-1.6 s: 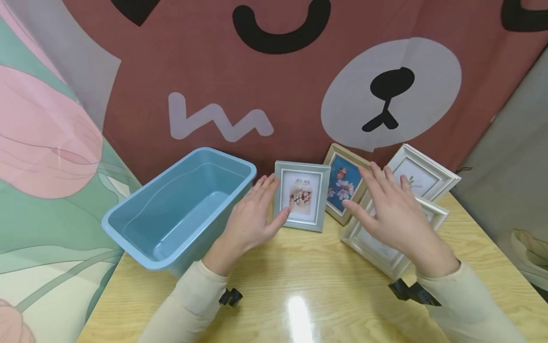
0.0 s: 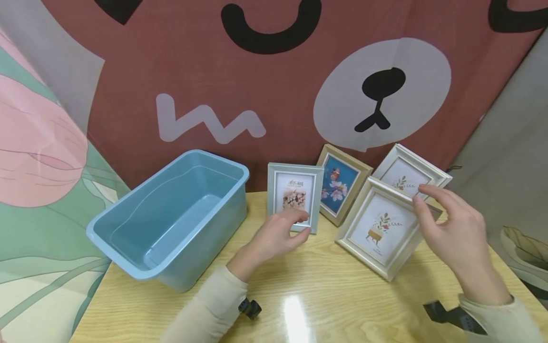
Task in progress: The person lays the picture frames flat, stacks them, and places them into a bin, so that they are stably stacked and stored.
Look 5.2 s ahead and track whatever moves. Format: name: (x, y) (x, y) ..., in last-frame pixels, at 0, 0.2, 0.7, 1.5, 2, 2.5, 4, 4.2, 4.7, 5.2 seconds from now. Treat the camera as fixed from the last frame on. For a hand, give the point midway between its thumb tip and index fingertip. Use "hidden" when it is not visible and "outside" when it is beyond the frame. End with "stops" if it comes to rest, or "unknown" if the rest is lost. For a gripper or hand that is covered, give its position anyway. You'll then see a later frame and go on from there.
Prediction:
left hand: (312, 224) (317, 226) (329, 232) (342, 235) (344, 231) (344, 230) (345, 236) (343, 237) stops
right hand: (420, 193) (427, 196) (437, 203) (442, 210) (436, 213) (436, 216) (444, 214) (444, 215) (436, 216) (432, 215)

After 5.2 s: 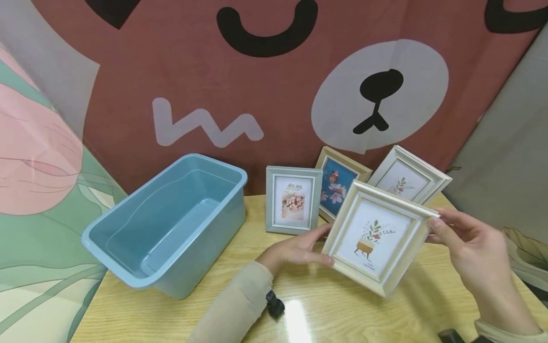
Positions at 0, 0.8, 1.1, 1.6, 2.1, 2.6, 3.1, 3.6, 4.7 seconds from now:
cream picture frame with deer print: (374, 236) (369, 234) (367, 233) (360, 233) (352, 232) (345, 232) (338, 233) (331, 237) (317, 248)
left hand: (340, 241) (328, 254) (325, 250) (316, 243) (305, 239) (295, 237) (286, 234) (281, 231) (273, 229)
right hand: (433, 217) (427, 215) (426, 215) (419, 216) (413, 220) (408, 224) (400, 235) (393, 244) (374, 269)

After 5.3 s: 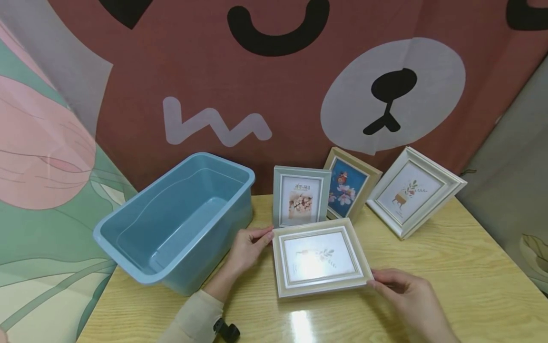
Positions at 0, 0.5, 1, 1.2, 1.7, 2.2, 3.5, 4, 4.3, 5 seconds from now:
cream picture frame with deer print: (319, 256) (315, 260) (314, 265) (313, 267) stops
left hand: (276, 232) (276, 236) (275, 239) (275, 241) (275, 243) (275, 242) (272, 222) (274, 218) (275, 217) (278, 222)
right hand: (372, 282) (367, 288) (363, 293) (362, 294) (360, 296) (358, 291) (361, 220) (353, 202) (348, 190) (334, 173)

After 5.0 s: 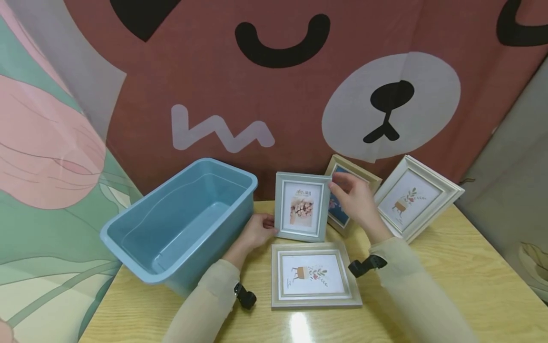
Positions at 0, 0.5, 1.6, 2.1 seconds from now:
right hand: (334, 179) (333, 177) (337, 168) (341, 169)

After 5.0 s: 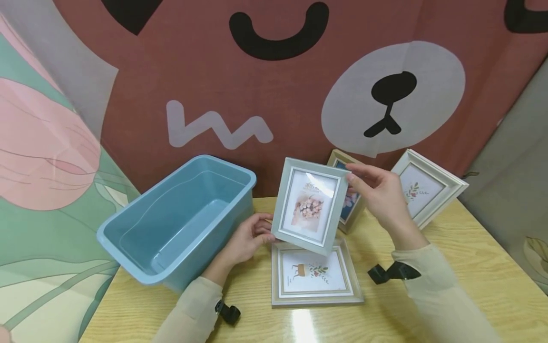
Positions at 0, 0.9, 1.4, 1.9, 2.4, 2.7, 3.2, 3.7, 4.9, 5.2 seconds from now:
grey-blue picture frame with pink flower print: (310, 207) (312, 213) (312, 218) (313, 222) (313, 225) (312, 228) (312, 231) (313, 237) (314, 257) (314, 261)
left hand: (276, 228) (271, 231) (269, 226) (266, 220) (264, 218) (264, 218) (266, 218) (268, 219) (273, 235) (273, 240)
right hand: (350, 171) (359, 190) (365, 206) (367, 224) (368, 233) (368, 238) (366, 249) (367, 262) (365, 284) (363, 288)

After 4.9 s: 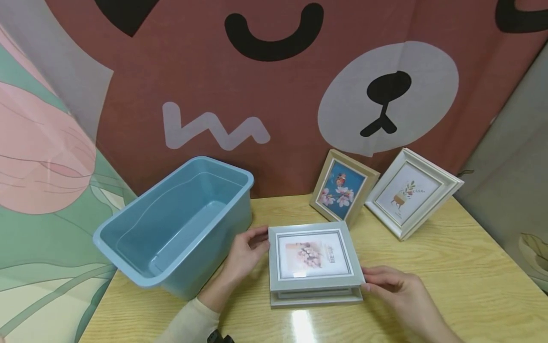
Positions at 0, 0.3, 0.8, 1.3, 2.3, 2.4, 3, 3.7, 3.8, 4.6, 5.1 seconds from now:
grey-blue picture frame with pink flower print: (313, 256) (313, 261) (312, 266) stops
left hand: (271, 236) (271, 241) (272, 245) (272, 247) (270, 241) (269, 240) (270, 233) (276, 226) (277, 226) (282, 220) (285, 215)
right hand: (363, 283) (362, 287) (360, 295) (360, 297) (367, 267) (368, 262) (376, 227) (378, 207) (378, 204) (384, 185) (384, 178)

